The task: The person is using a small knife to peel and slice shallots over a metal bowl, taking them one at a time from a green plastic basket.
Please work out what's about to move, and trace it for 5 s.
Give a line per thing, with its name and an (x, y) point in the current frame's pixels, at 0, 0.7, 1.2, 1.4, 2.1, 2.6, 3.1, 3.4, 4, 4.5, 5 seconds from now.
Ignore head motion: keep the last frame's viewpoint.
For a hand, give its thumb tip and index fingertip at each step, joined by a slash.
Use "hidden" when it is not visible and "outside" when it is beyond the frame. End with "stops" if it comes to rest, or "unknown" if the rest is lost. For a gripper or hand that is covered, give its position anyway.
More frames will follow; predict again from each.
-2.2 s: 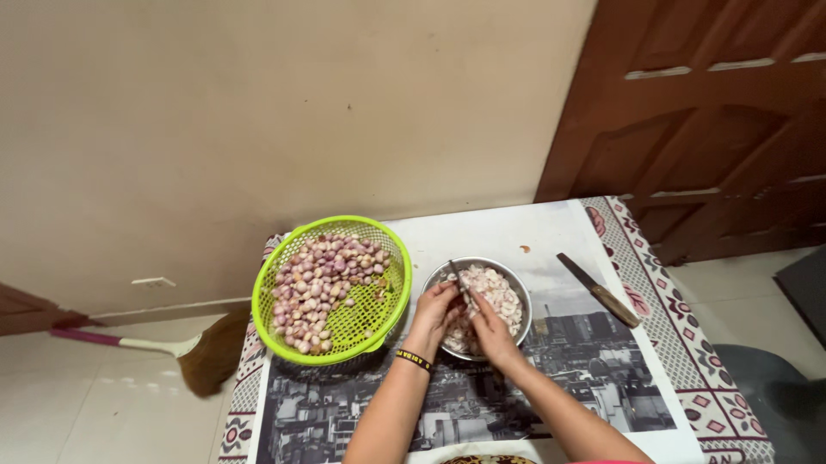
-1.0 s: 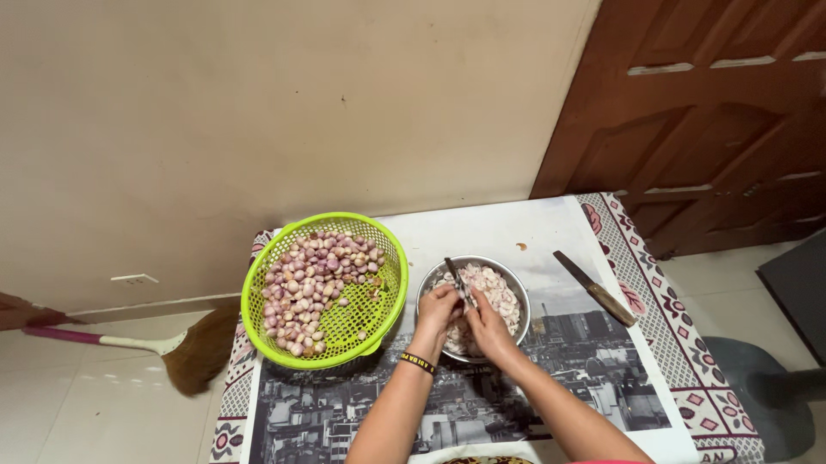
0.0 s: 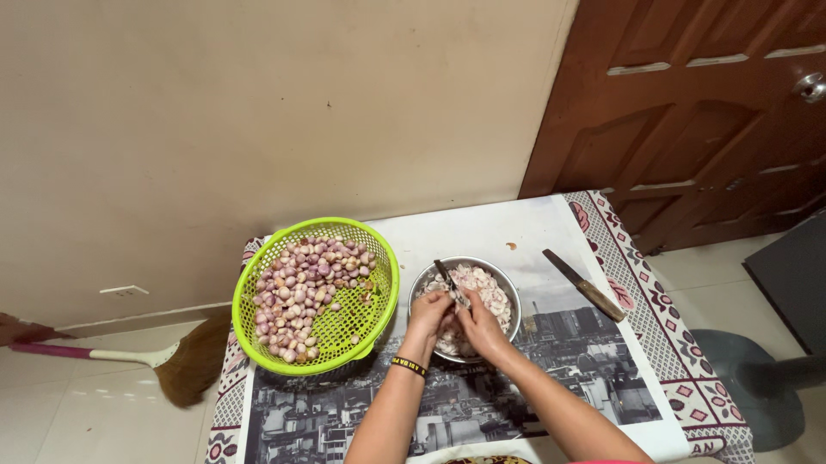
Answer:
small knife with dark blade and wooden handle: (463, 303) (463, 301) (462, 299) (461, 301) (461, 294) (460, 295) (458, 299) (467, 300) (479, 311) stops
left hand: (449, 296)/(451, 296) (449, 288)/(452, 289) (450, 291)/(454, 291) (446, 290)/(450, 288) (450, 292)/(453, 293) (449, 293)/(451, 294) (451, 288)/(453, 290) (457, 297)/(458, 301) (321, 301)/(323, 303) stops
right hand: (464, 313)/(466, 297) (462, 313)/(464, 295) (462, 307)/(463, 292) (456, 306)/(461, 285) (459, 298)/(464, 288) (458, 300)/(464, 289) (462, 304)/(460, 290) (467, 295)/(462, 293) (479, 298)/(465, 298) stops

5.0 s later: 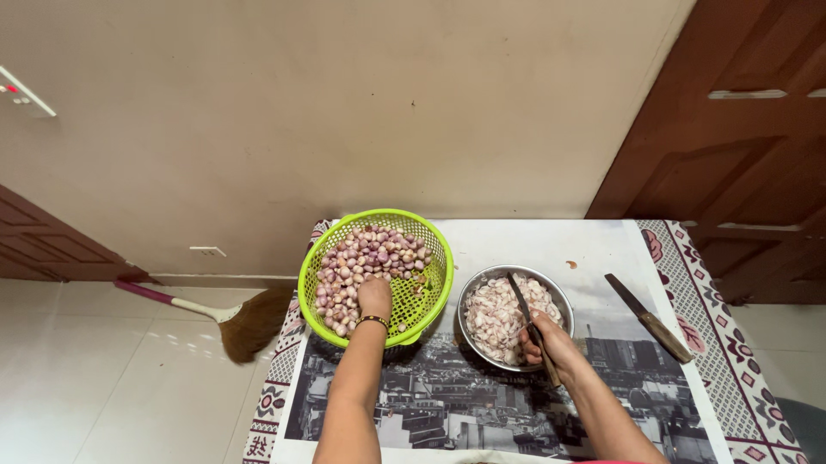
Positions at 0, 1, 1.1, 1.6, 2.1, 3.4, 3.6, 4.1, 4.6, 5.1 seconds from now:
small knife with dark blade and wooden handle: (533, 329) (523, 322) (526, 322) (530, 322) (529, 324) (519, 318) (521, 307) stops
left hand: (380, 283)/(380, 284) (502, 290)/(508, 293) (503, 291)/(509, 294) (506, 294)/(507, 293) (507, 296)/(511, 291) (501, 294)/(507, 293) (506, 300)/(510, 299) stops
right hand: (535, 315)/(523, 318) (525, 313)/(516, 293) (531, 312)/(517, 294) (535, 311)/(519, 293) (535, 313)/(519, 296) (515, 320)/(518, 289) (522, 316)/(523, 297) (522, 308)/(525, 287) (522, 312)/(524, 293) (521, 316)/(522, 300)

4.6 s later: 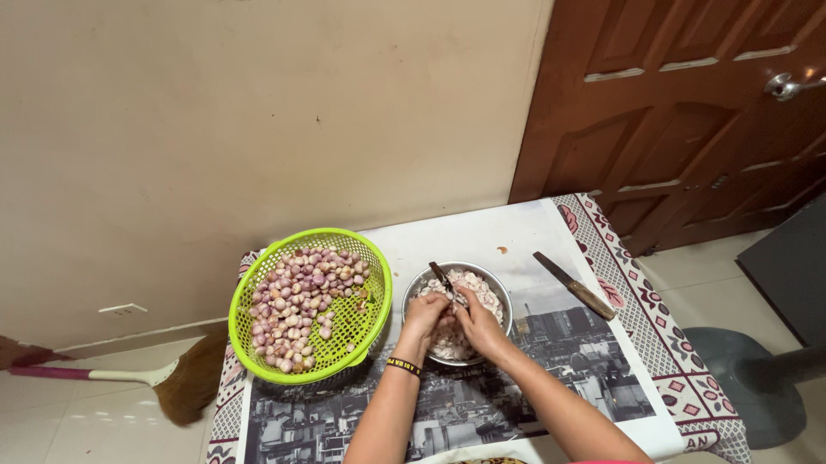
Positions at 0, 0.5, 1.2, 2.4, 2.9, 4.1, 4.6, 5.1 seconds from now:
small knife with dark blade and wooden handle: (461, 303) (457, 305) (457, 306) (480, 319) (480, 319) (459, 306) (467, 300) (471, 297)
small purple shallot: hidden hidden hidden hidden (332, 289) (448, 298) (457, 295) (461, 293)
left hand: (445, 298)/(450, 301) (443, 298)/(449, 297) (444, 299)/(447, 300) (330, 299)/(331, 302) (344, 296)/(341, 292) (447, 294)/(451, 289) (455, 296)/(458, 293) (455, 296)/(456, 295)
right hand: (458, 309)/(458, 290) (457, 313)/(456, 297) (451, 307)/(456, 290) (476, 305)/(465, 307) (479, 310)/(471, 294) (461, 314)/(463, 293) (465, 308)/(467, 294) (466, 299)/(470, 284)

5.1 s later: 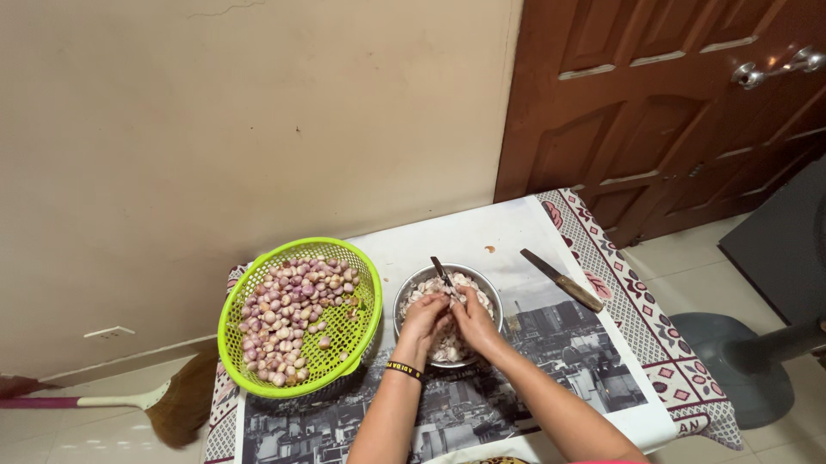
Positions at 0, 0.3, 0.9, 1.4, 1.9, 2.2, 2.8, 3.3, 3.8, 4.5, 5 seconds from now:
small knife with dark blade and wooden handle: (458, 299) (449, 308) (451, 303) (450, 306) (448, 309) (445, 313) (443, 315) (452, 307) (447, 311) (450, 305) (459, 310)
small purple shallot: (449, 295) (435, 301) (440, 298) (439, 300) (436, 303) (431, 303) (430, 305) (444, 300) (437, 305) (441, 301) hidden
right hand: (453, 301)/(456, 286) (451, 318)/(454, 296) (451, 312)/(454, 300) (448, 313)/(451, 298) (450, 319)/(452, 299) (450, 323)/(448, 303) (445, 320)/(441, 293) (448, 307)/(448, 286) (447, 313)/(444, 288) (450, 311)/(446, 294) (462, 315)/(454, 294)

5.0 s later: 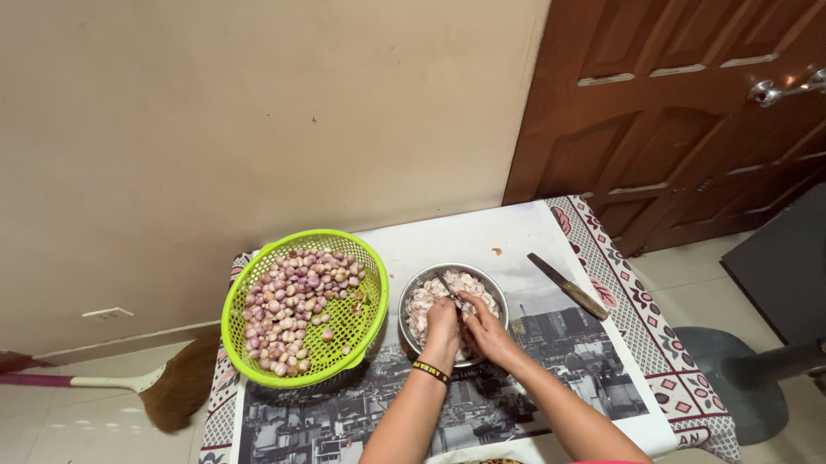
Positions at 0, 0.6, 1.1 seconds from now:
small knife with dark blade and wooden handle: (465, 309) (482, 319) (484, 321)
left hand: (451, 297)/(455, 301) (429, 289)/(434, 284) (432, 285)/(432, 285)
right hand: (467, 314)/(460, 293) (485, 310)/(474, 299) (485, 307)/(472, 301)

